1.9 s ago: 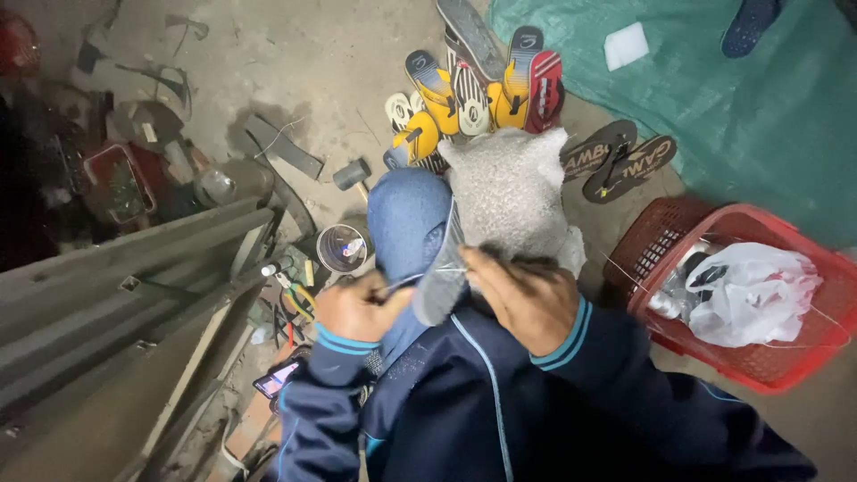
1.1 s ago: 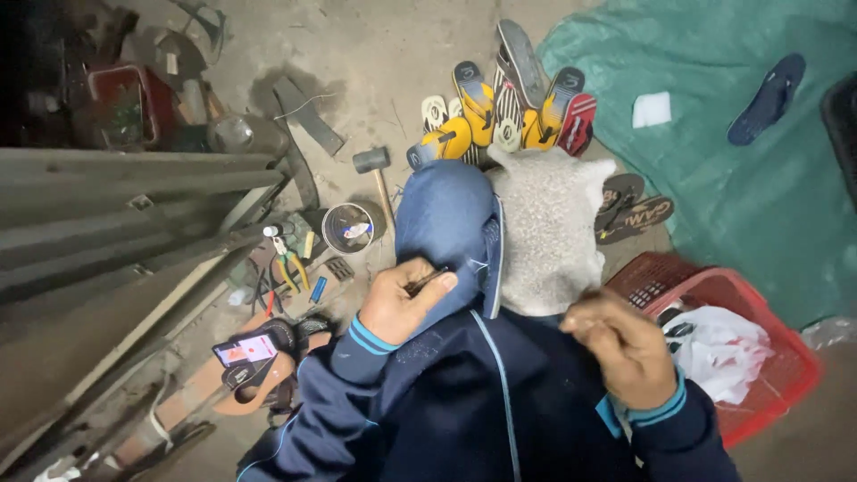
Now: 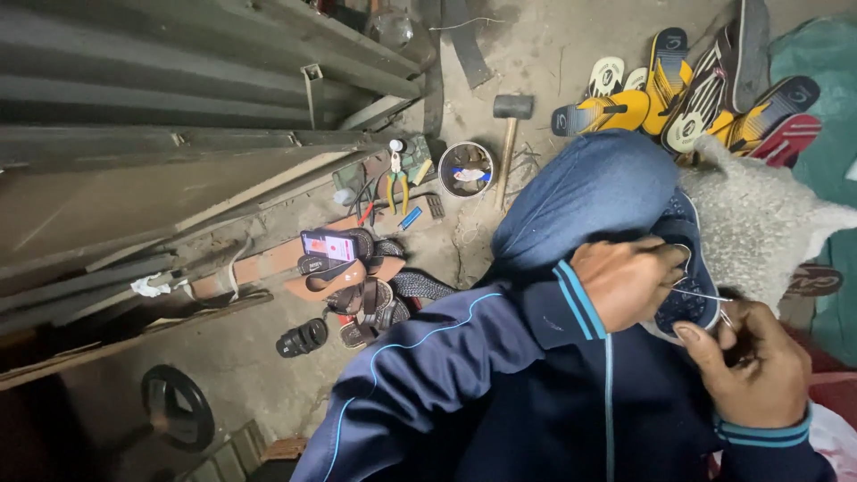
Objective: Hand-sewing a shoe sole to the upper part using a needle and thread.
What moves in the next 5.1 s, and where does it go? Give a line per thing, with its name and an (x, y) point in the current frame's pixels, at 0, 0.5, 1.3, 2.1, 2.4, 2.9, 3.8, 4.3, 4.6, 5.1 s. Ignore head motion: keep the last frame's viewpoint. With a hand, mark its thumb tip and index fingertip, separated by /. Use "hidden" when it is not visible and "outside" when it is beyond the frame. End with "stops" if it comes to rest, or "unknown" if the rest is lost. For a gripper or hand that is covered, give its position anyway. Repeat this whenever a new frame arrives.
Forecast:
navy blue flip-flop with grey sole: (684, 268) (697, 272) (702, 272) (711, 274) (715, 277) (706, 277) (713, 283) (717, 281) (714, 278) (723, 275)
dark-handled sewing awl: (646, 285) (667, 270) (633, 273) (662, 321) (670, 283) (650, 293) (652, 300) (666, 301) (666, 312) (663, 304)
white sewing thread: (698, 293) (704, 278) (724, 290) (734, 305) (747, 292) (718, 296) (851, 391) (773, 375) (746, 321) (790, 354)
left hand: (669, 277)/(670, 259) (671, 278)/(680, 262) (656, 281)/(666, 273) (686, 340)/(689, 328) (704, 280)/(685, 284) (674, 303)/(691, 307) (694, 320)/(694, 326) (703, 319)/(700, 324) (700, 325)/(703, 317) (669, 316)/(687, 308)
right hand: (683, 332)/(719, 335) (733, 339)/(743, 332) (725, 338)/(737, 324) (724, 335)/(731, 336) (728, 334)/(732, 340) (718, 339)/(724, 340) (826, 422)/(820, 389) (694, 359)/(727, 376) (714, 343)/(727, 342) (770, 343)/(747, 349)

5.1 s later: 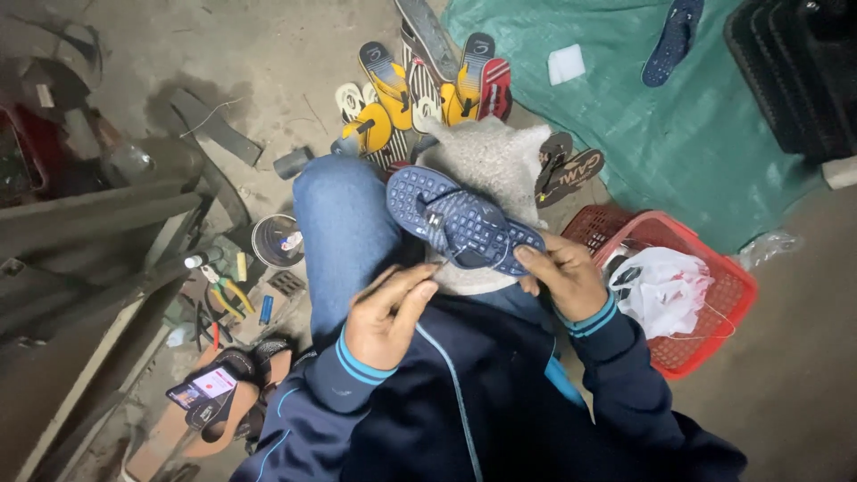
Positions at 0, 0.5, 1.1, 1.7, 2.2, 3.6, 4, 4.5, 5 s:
navy blue flip-flop with grey sole: (463, 222) (459, 234) (460, 237) (452, 247) (431, 246) (442, 228) (434, 232) (409, 240) (419, 246)
dark-handled sewing awl: (419, 278) (448, 292) (455, 291) (395, 308) (400, 277) hidden hidden (345, 279) (318, 296)
white sewing thread: (455, 254) (455, 254) (455, 254) (455, 254) (462, 255) (451, 230) (445, 244) (399, 255) (387, 260)
left hand: (429, 285)/(436, 270) (458, 313)/(469, 286) (460, 312)/(476, 286) (412, 292)/(440, 275) (412, 273)/(434, 263) (406, 251)/(395, 247) (405, 266)/(394, 258) (357, 290)/(330, 288) (328, 294)/(309, 295)
right hand: (524, 249)/(517, 262) (518, 274)/(515, 277) (510, 278)/(510, 281) (449, 281)/(477, 288) (427, 290)/(454, 272) (470, 245)/(464, 226) (476, 258)/(455, 212) (451, 253)/(439, 218) (501, 268)/(480, 255)

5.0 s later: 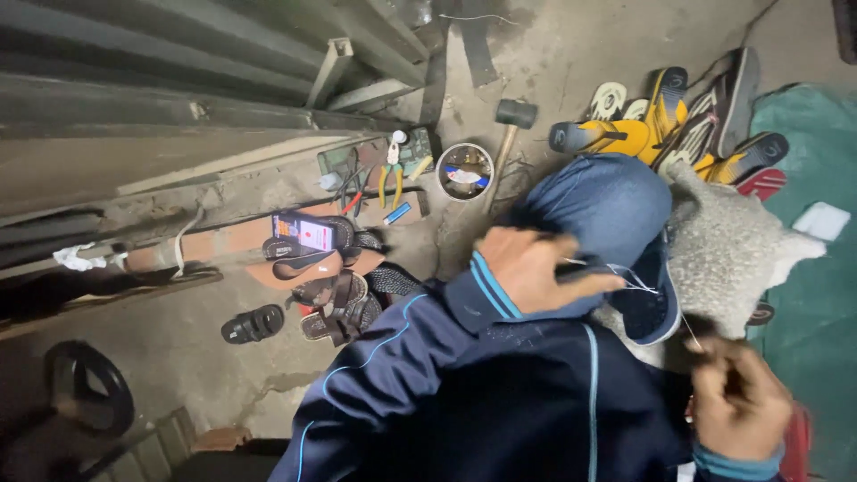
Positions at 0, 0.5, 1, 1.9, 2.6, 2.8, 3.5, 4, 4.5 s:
navy blue flip-flop with grey sole: (651, 287) (651, 287) (667, 298) (685, 305) (697, 305) (697, 305) (710, 306) (706, 312) (675, 315)
dark-handled sewing awl: (584, 272) (567, 278) (629, 325) (638, 309) (639, 304) (647, 303) (662, 314) (657, 299) (552, 216)
white sewing thread: (643, 285) (659, 289) (672, 315) (676, 311) (697, 332) (727, 350) (733, 362) hidden hidden
left hand: (616, 284)/(559, 259) (603, 286)/(593, 286) (649, 342)/(654, 334) (663, 314)/(641, 304) (669, 316)/(670, 320) (682, 318)/(676, 323) (698, 329)/(689, 332) (681, 321)/(687, 311) (553, 213)/(552, 226)
right hand: (712, 370)/(700, 343) (785, 414)/(787, 383) (689, 348)/(704, 336) (705, 350)/(706, 356) (724, 341)/(718, 357) (760, 366)/(747, 382) (694, 360)/(719, 360) (742, 375)/(732, 389) (766, 370)/(758, 348)

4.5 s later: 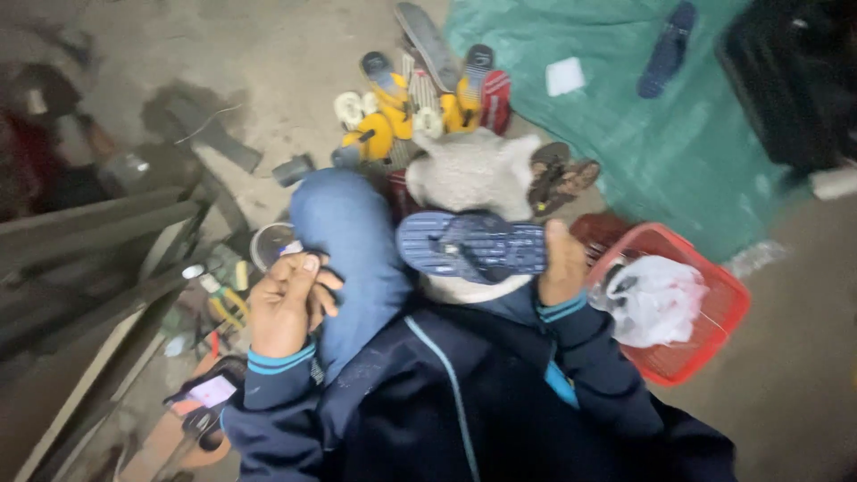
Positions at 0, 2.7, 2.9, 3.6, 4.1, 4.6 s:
navy blue flip-flop with grey sole: (471, 246) (473, 231) (473, 231) (465, 247) (475, 254) (453, 242)
blue lighter: hidden (323, 282) (279, 256) (443, 284) (463, 279) (466, 284)
left hand: (306, 258)/(320, 265) (324, 300)/(312, 287) (273, 276)/(265, 258) (444, 294)/(456, 276) (478, 284)/(487, 306) (470, 274)/(483, 315)
right hand: (553, 233)/(544, 220) (592, 207)/(593, 196) (585, 217)/(588, 207) (513, 245)/(513, 225) (548, 263)/(542, 264) (534, 278)/(522, 283)

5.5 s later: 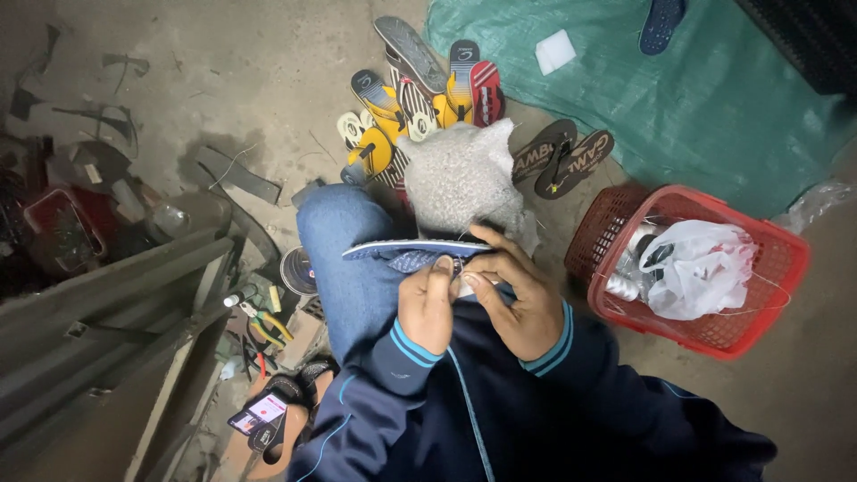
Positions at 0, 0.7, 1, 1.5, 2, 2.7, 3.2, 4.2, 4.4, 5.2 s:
navy blue flip-flop with grey sole: (420, 253) (421, 252) (422, 251) (423, 245) (437, 225) (490, 215) (494, 214) (463, 238) (459, 225) (460, 230)
blue lighter: (453, 269) (448, 273) (452, 272) (448, 269) (444, 277) (412, 275) (425, 284) (379, 277) (350, 277) (409, 269)
white sewing thread: (465, 269) (463, 270) (466, 272) hidden hidden hidden (470, 262) (440, 248) (434, 245) (434, 270)
left hand: (448, 259)/(456, 302) (440, 258)/(455, 299) (443, 261)/(456, 301) (434, 257)/(459, 285) (479, 276)/(456, 240) (450, 269)/(439, 249) (456, 273)/(452, 250) (410, 267)/(404, 240) (389, 264)/(375, 244) (401, 254)/(426, 266)
right hand: (471, 272)/(465, 271) (470, 276)/(469, 274) (472, 277)/(470, 273) (472, 277)/(468, 273) (500, 234)/(502, 211) (472, 268)/(472, 253) (470, 263)/(482, 253) (452, 280)/(443, 275) (449, 257)/(444, 256) (433, 269)/(429, 268)

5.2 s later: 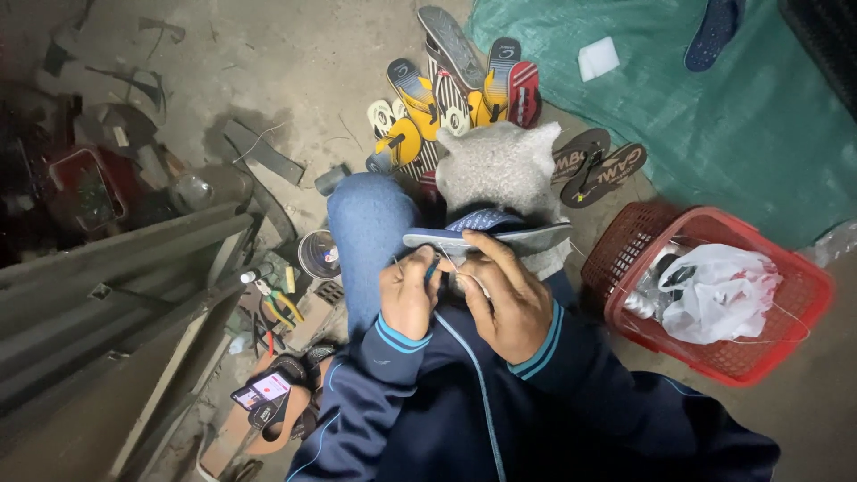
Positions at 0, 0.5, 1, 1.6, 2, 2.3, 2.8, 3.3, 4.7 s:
navy blue flip-flop with grey sole: (487, 236) (485, 235) (486, 236) (486, 233) (490, 230) (489, 231) (449, 206) (491, 245) (462, 238)
blue lighter: (431, 269) (428, 271) (427, 267) (377, 270) (395, 256) (397, 259) (347, 275) (408, 335) (343, 307)
left hand: (424, 254)/(448, 268) (417, 254)/(433, 273) (420, 246)/(442, 277) (405, 249)/(392, 247) (440, 256)/(412, 243) (429, 267)/(420, 248) (385, 269)/(386, 253) (421, 324)/(417, 299) (341, 320)/(343, 319)
right hand: (462, 274)/(458, 272) (460, 278)/(461, 276) (461, 278)/(459, 277) (473, 271)/(467, 271) (476, 282)/(474, 272) (511, 273)/(500, 263) (525, 246)/(514, 228) (519, 249)/(477, 214) (465, 251)/(455, 189)

